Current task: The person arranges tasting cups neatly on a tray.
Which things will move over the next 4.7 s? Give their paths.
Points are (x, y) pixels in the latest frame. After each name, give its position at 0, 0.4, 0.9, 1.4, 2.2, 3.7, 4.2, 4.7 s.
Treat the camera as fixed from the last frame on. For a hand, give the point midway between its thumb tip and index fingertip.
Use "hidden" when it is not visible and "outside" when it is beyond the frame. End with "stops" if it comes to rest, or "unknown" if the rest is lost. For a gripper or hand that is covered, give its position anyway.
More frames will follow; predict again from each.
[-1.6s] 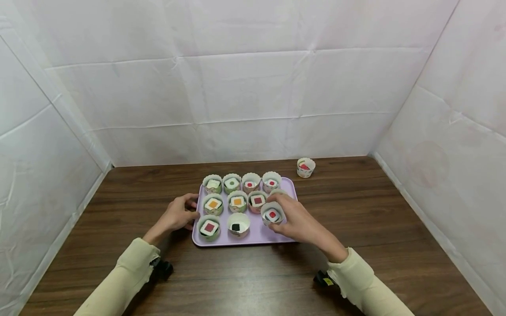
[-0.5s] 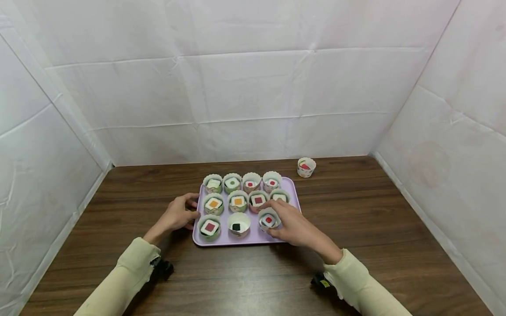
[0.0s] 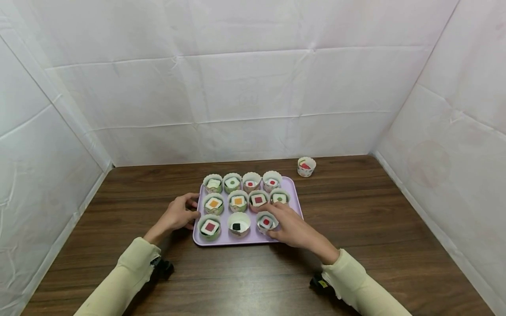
right hand: (263, 219) (261, 218) (261, 219) (262, 220) (269, 207) (306, 177) (311, 169) (311, 166)

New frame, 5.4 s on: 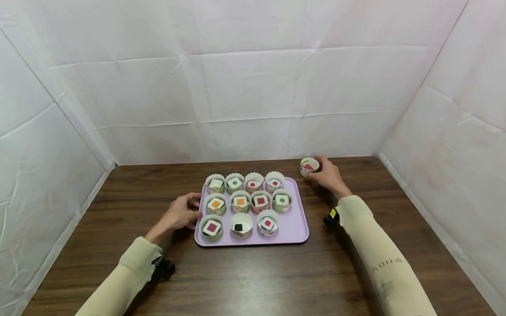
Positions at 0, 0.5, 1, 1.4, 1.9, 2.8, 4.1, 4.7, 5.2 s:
paper cup with red and yellow food piece: (310, 167) (310, 167) (310, 167) (313, 168) (316, 171) (320, 178) (319, 184) (317, 185) (316, 187)
right hand: (311, 165) (309, 165) (309, 164) (313, 165) (315, 168) (318, 173) (318, 180) (316, 182) (315, 183)

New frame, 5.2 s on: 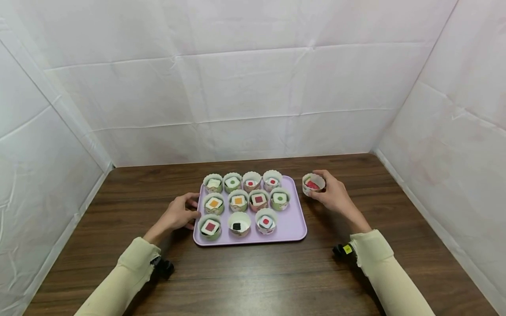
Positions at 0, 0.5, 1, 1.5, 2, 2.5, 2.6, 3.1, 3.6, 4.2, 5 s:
paper cup with red and yellow food piece: (313, 184) (311, 185) (309, 188) (308, 191) (307, 193) (305, 195) (304, 196) (302, 199) (301, 203) (295, 209) hidden
right hand: (312, 181) (310, 182) (308, 184) (307, 187) (305, 190) (303, 193) (302, 193) (300, 195) (298, 200) (293, 206) unknown

